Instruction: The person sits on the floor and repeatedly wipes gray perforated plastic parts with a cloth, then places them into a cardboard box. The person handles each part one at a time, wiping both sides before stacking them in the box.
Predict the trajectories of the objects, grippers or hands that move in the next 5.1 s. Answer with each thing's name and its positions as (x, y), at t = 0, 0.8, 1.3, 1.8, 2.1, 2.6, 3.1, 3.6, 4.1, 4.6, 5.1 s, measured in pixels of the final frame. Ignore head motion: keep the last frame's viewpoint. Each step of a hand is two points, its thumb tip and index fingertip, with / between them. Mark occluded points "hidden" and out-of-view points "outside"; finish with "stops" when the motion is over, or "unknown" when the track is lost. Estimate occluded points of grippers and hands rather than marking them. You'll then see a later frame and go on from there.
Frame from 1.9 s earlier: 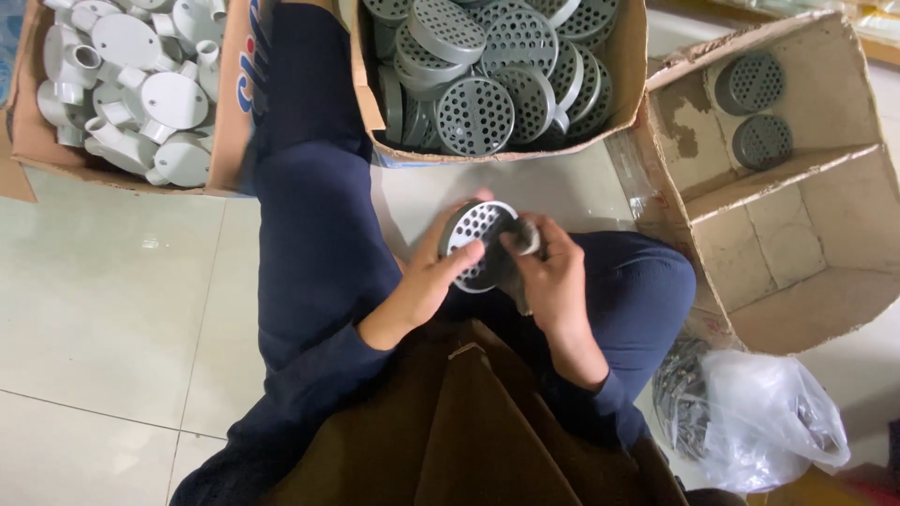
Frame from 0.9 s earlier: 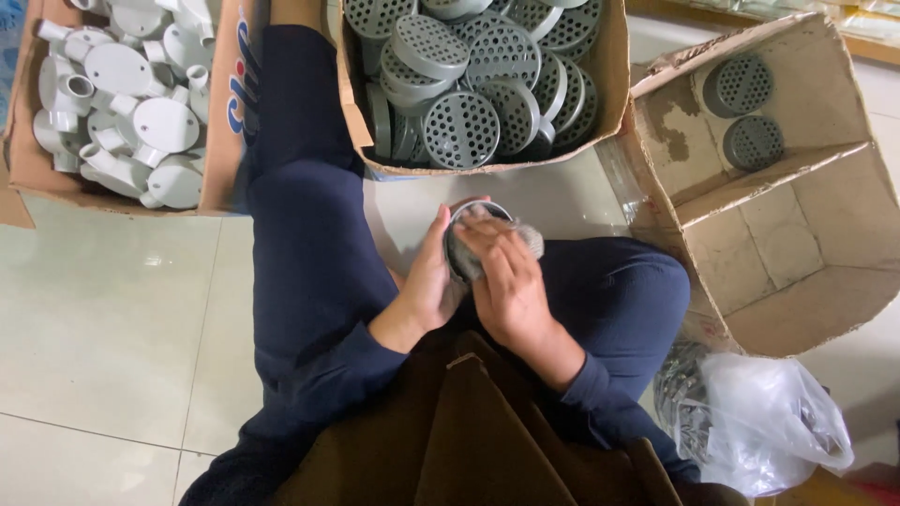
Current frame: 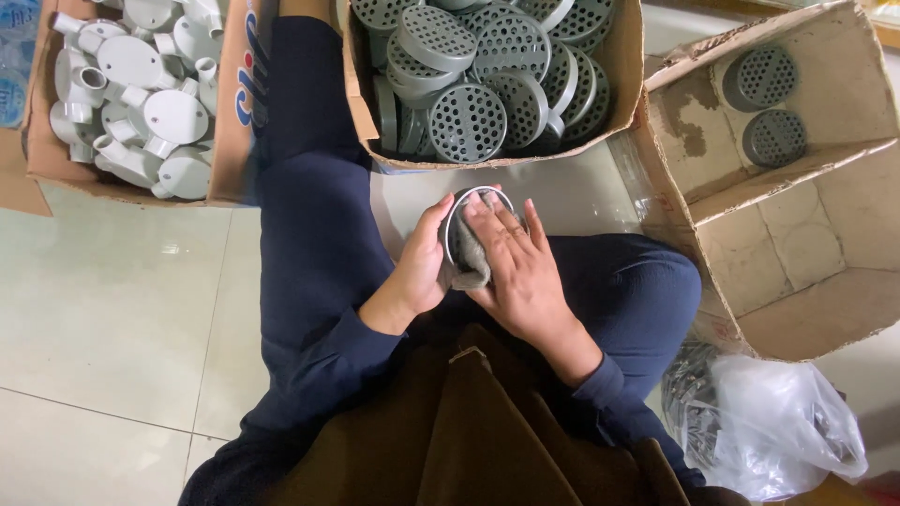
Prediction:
gray wiping cloth: (474, 250) (543, 254) (485, 246) (476, 258) (457, 254) (492, 255) (491, 256) (491, 257) (504, 205) (447, 249) (519, 234)
gray perforated round plastic cover: (478, 229) (483, 232) (479, 237) (471, 232) (493, 232) (480, 258) (517, 252) (529, 121) (501, 26) stops
gray perforated round plastic cover: (744, 83) (744, 83) (744, 83) (744, 83) (744, 83) (744, 83) (744, 83) (744, 83) (744, 83) (744, 83) (776, 80)
left hand: (458, 180)/(497, 195) (462, 212)/(457, 214) (451, 221)/(459, 229) (441, 213)/(446, 231) (444, 224)/(447, 236) (457, 250)/(471, 247) (491, 287)/(500, 271) (503, 160)/(502, 144) (515, 187)/(500, 151) (436, 217)/(447, 210) (521, 212)/(527, 207)
right hand: (452, 283)/(467, 213) (521, 228)/(530, 222) (465, 247)/(478, 187) (484, 256)/(477, 199) (429, 280)/(433, 229) (479, 244)/(482, 205) (558, 218)/(537, 198) (529, 216)/(507, 217) (531, 178)/(511, 162) (774, 75)/(800, 85) (720, 87)/(772, 117)

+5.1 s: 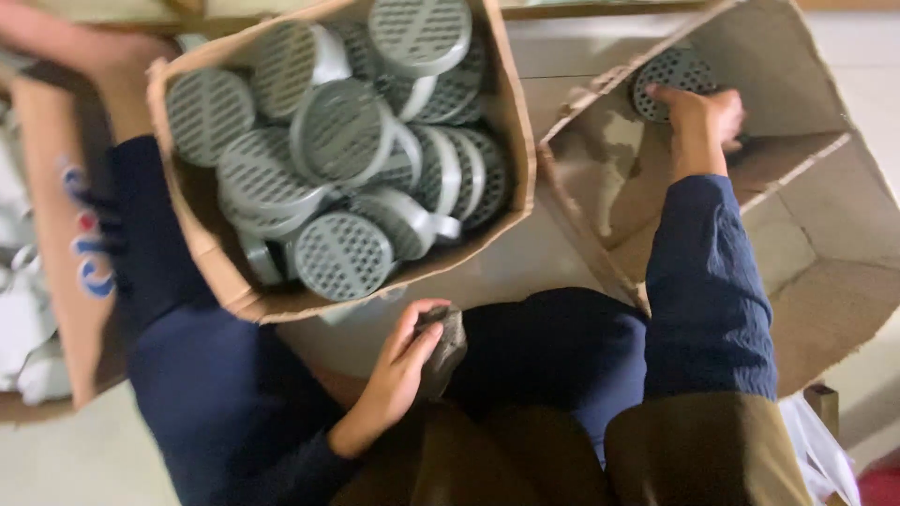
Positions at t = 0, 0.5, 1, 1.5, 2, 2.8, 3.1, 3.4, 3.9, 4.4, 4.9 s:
gray wiping cloth: (442, 349) (465, 323) (460, 322) (452, 327) (344, 337) (374, 327) (393, 337) (378, 362) (365, 353) (470, 300) (458, 302)
gray perforated round plastic cover: (675, 84) (715, 100) (704, 103) (702, 93) (415, 347) (395, 293) (395, 293) (395, 293) (395, 293) (399, 302) (393, 339)
gray perforated round plastic cover: (698, 92) (739, 78) (730, 88) (726, 75) (408, 321) (378, 275) stops
gray perforated round plastic cover: (703, 158) (701, 148) (700, 139) (690, 123) hidden hidden hidden hidden (381, 383) stops
left hand: (437, 325)/(447, 310) (457, 307)/(464, 290) (451, 309)/(455, 288) (445, 313)/(447, 296) (339, 323)/(332, 302) (343, 310)/(352, 291) (367, 356)/(348, 319) (368, 359)/(355, 358) (355, 348)/(339, 346) (390, 307)/(366, 296) (404, 335)/(396, 308)
right hand: (648, 86)/(712, 107) (702, 113)/(738, 118) (704, 112)/(717, 108) (707, 100)/(716, 97) (420, 346)/(439, 324) (367, 359)/(389, 304) (404, 334)/(398, 305) (398, 360)/(384, 333) (394, 356)/(406, 312) (480, 273)/(476, 263) (457, 308)/(473, 297)

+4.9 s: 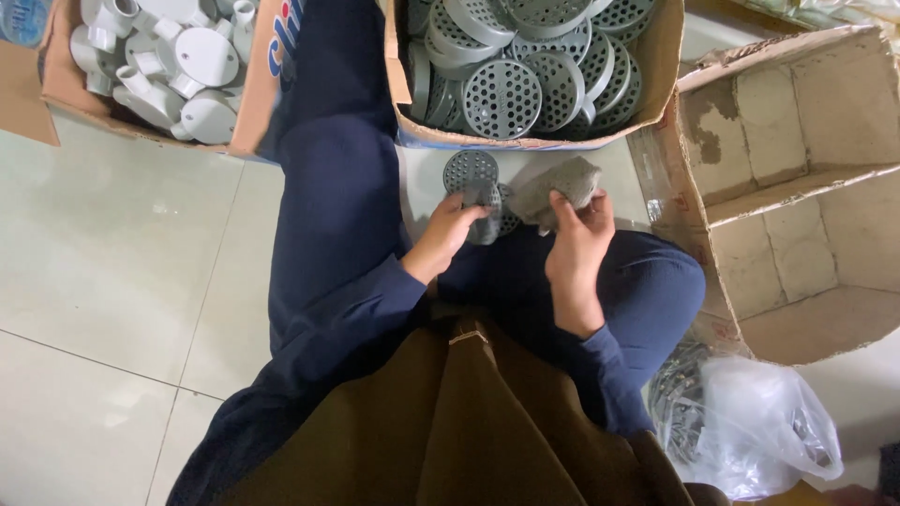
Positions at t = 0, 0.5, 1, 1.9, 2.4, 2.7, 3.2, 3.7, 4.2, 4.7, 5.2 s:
gray wiping cloth: (555, 190) (511, 196) (493, 217) (464, 235) (455, 241) (505, 238) (511, 230) (483, 251) (500, 254) (517, 260) (523, 246)
gray perforated round plastic cover: (482, 211) (492, 231) (498, 227) (490, 216) (482, 218) (484, 228) (487, 238) (478, 235) (506, 211) (486, 209) (468, 218)
left hand: (501, 202)/(487, 193) (482, 208)/(496, 209) (472, 199)/(486, 200) (452, 200)/(462, 198) (439, 191)/(452, 196) (451, 211)/(464, 212) (483, 249)/(493, 239) (475, 218)/(469, 234) (501, 243)/(489, 239) (479, 249)/(470, 245) (453, 206)/(471, 192)
right hand: (552, 195)/(571, 189) (501, 212)/(531, 177) (480, 228)/(477, 198) (454, 272)/(442, 230) (435, 281)/(429, 246) (509, 255)/(511, 214) (506, 253)/(507, 210) (480, 246)/(484, 208) (512, 217)/(484, 213) (554, 206)/(492, 209) (491, 233)/(507, 212)

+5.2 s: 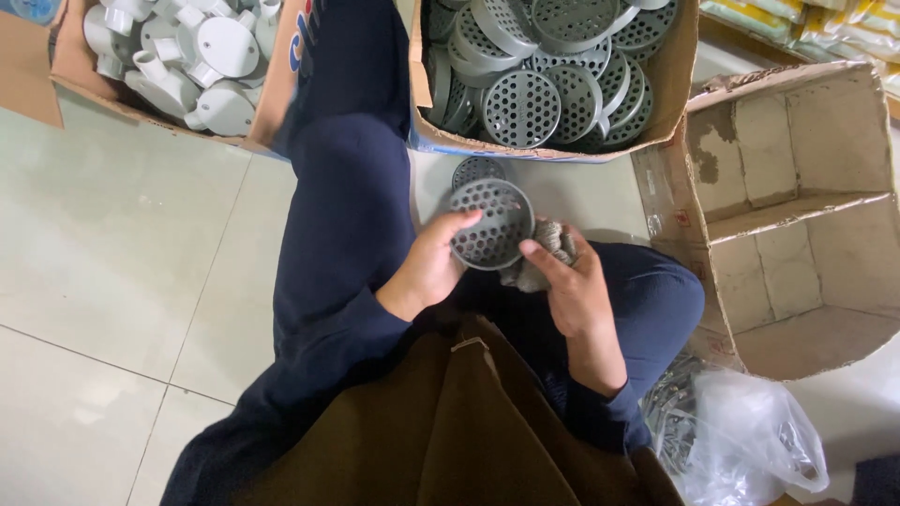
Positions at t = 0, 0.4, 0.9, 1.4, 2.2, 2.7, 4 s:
gray wiping cloth: (546, 253) (551, 229) (483, 235) (492, 233) (521, 240) (499, 234) (492, 272)
gray perforated round plastic cover: (491, 224) (481, 216) (485, 224) (494, 233) (501, 240) (506, 239) (489, 225)
left hand: (477, 211)/(493, 198) (489, 224)/(487, 206) (449, 184)/(505, 207) (463, 194)/(507, 191) (475, 210)/(515, 190) (479, 184)/(531, 202) (472, 210)/(487, 176)
right hand: (515, 240)/(530, 219) (567, 250)/(574, 190) (488, 269)/(483, 234) (488, 262)/(495, 219) (540, 255)/(534, 232) (477, 284)/(479, 234) (477, 284)/(488, 246)

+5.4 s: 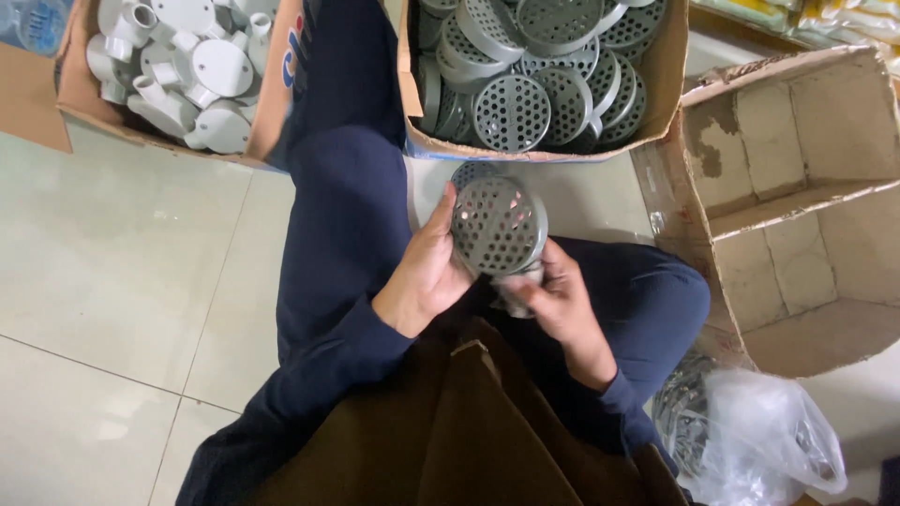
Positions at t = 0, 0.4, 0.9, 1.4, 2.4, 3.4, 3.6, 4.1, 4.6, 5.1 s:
gray wiping cloth: (517, 291) (568, 225) (558, 225) (567, 224) (564, 221) (564, 225) (471, 237) (459, 255) (456, 260) (504, 238)
gray perforated round plastic cover: (498, 225) (541, 71) (627, 94) stops
gray perforated round plastic cover: (475, 177) (475, 177) hidden hidden hidden (472, 204) (493, 211) (481, 213) (489, 222) (493, 246)
left hand: (452, 177)/(498, 186) (548, 76)/(527, 64) (627, 70)/(611, 69) (547, 171)/(548, 159) (514, 171)/(528, 160) (479, 203)/(475, 197) (465, 186)/(490, 198) (443, 192)/(453, 208) (451, 194)/(460, 206) (473, 238)/(484, 249)
right hand: (501, 290)/(508, 260) (575, 211)/(572, 216) (567, 209)/(562, 207) (584, 211)/(572, 209) (582, 206)/(566, 204) (572, 226)/(582, 201) (465, 260)/(455, 222) (445, 288)/(445, 247) (440, 298)/(440, 255) (486, 288)/(503, 209)

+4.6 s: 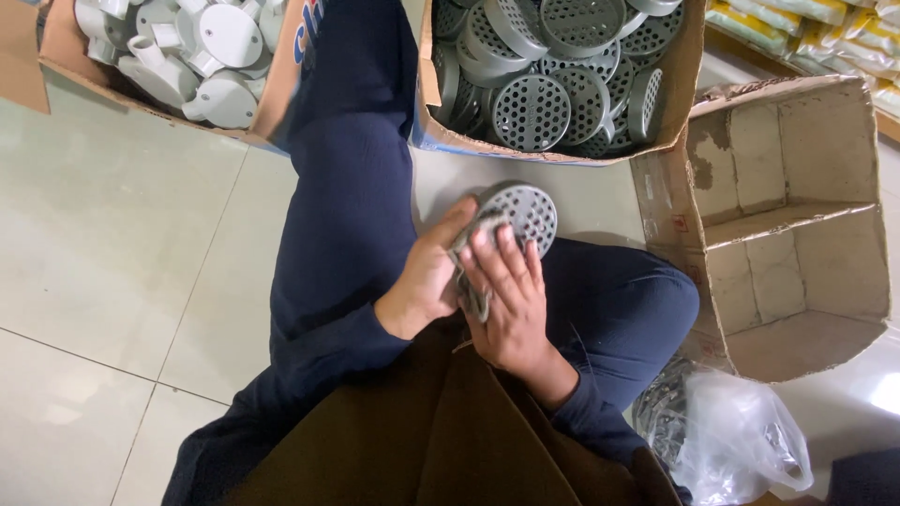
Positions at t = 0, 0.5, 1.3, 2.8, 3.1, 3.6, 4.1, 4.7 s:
gray wiping cloth: (477, 259) (539, 240) (562, 255) (575, 249) (582, 255) (511, 241) (522, 240) (546, 247)
gray perforated round plastic cover: (515, 222) (520, 247) (523, 247) (523, 231) (528, 238) (517, 227) stops
left hand: (482, 192)/(490, 205) (503, 238)/(512, 249) (518, 249)/(517, 248) (504, 215)/(523, 179) (497, 209)/(521, 192) (486, 199)/(513, 176) (497, 210)/(526, 187) (494, 208)/(523, 181)
right hand: (456, 296)/(462, 253) (520, 289)/(536, 210) (555, 252)/(549, 221) (536, 239)/(552, 249) (552, 238)/(596, 234) (510, 275)/(507, 237) (535, 250)/(524, 223) (541, 259)/(549, 236)

